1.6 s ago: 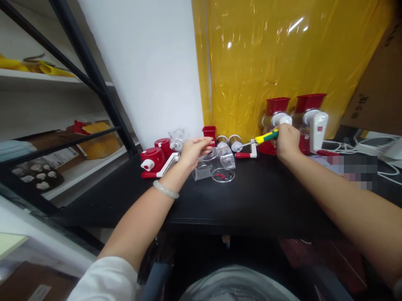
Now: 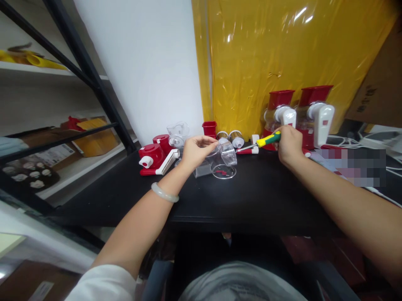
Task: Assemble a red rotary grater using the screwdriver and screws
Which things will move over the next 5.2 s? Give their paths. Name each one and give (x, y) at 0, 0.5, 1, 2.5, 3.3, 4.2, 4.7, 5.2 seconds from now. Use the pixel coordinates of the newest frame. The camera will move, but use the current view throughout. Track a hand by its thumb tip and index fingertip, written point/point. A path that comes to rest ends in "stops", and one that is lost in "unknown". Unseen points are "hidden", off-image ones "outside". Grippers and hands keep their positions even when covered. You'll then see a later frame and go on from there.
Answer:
left hand: (219, 143)/(217, 143) (220, 142)/(217, 142) (218, 139)/(212, 139) (231, 153)/(228, 151) (228, 150)/(229, 150) (215, 139)/(216, 140) (217, 141)/(214, 146) (206, 134)/(207, 144)

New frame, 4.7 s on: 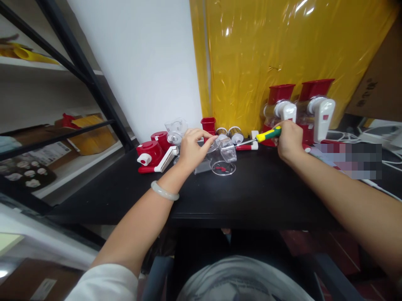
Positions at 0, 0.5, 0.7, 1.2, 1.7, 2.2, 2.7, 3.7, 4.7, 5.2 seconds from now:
green and yellow screwdriver: (263, 137) (260, 138) (260, 138) (258, 139) (257, 140) (255, 139) (254, 139) stops
left hand: (216, 137)/(212, 142) (204, 130)/(206, 141) (200, 128)/(200, 135) (213, 135)/(217, 132) (212, 137)/(217, 134) (214, 140)/(219, 132) (215, 141)/(220, 136) (215, 141)/(220, 138) (213, 142)/(218, 130) (212, 142)/(218, 130)
right hand: (280, 127)/(276, 127) (277, 128)/(274, 129) (276, 129)/(273, 129) (275, 130)/(271, 130) (272, 127)/(271, 132) (270, 128)/(269, 132) (275, 120)/(267, 129) (266, 121)/(265, 132) (271, 124)/(265, 129) (266, 124)/(267, 129)

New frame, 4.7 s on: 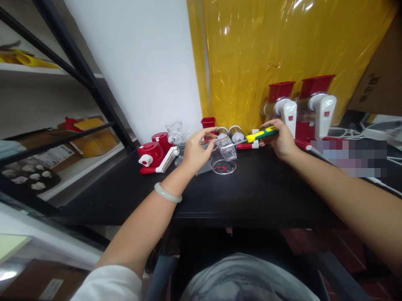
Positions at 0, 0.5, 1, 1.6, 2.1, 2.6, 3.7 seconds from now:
right hand: (271, 122)/(266, 127) (266, 122)/(267, 127) (271, 124)/(267, 126) (270, 123)/(266, 126) (267, 120)/(267, 128) (269, 126)/(267, 126) (280, 116)/(268, 125)

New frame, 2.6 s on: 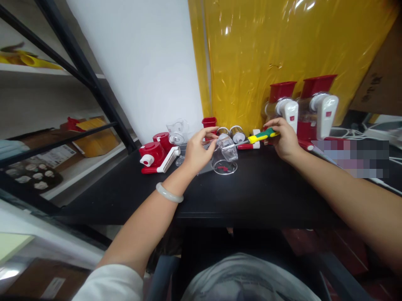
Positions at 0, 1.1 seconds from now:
right hand: (270, 127)/(269, 126) (282, 116)/(269, 125)

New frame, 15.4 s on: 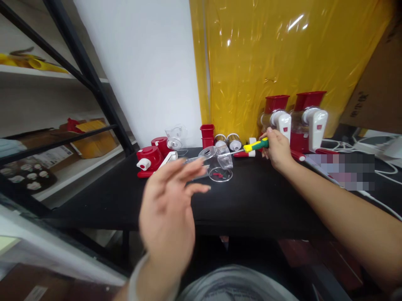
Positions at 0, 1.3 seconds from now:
right hand: (268, 127)/(263, 138) (264, 136)/(264, 139)

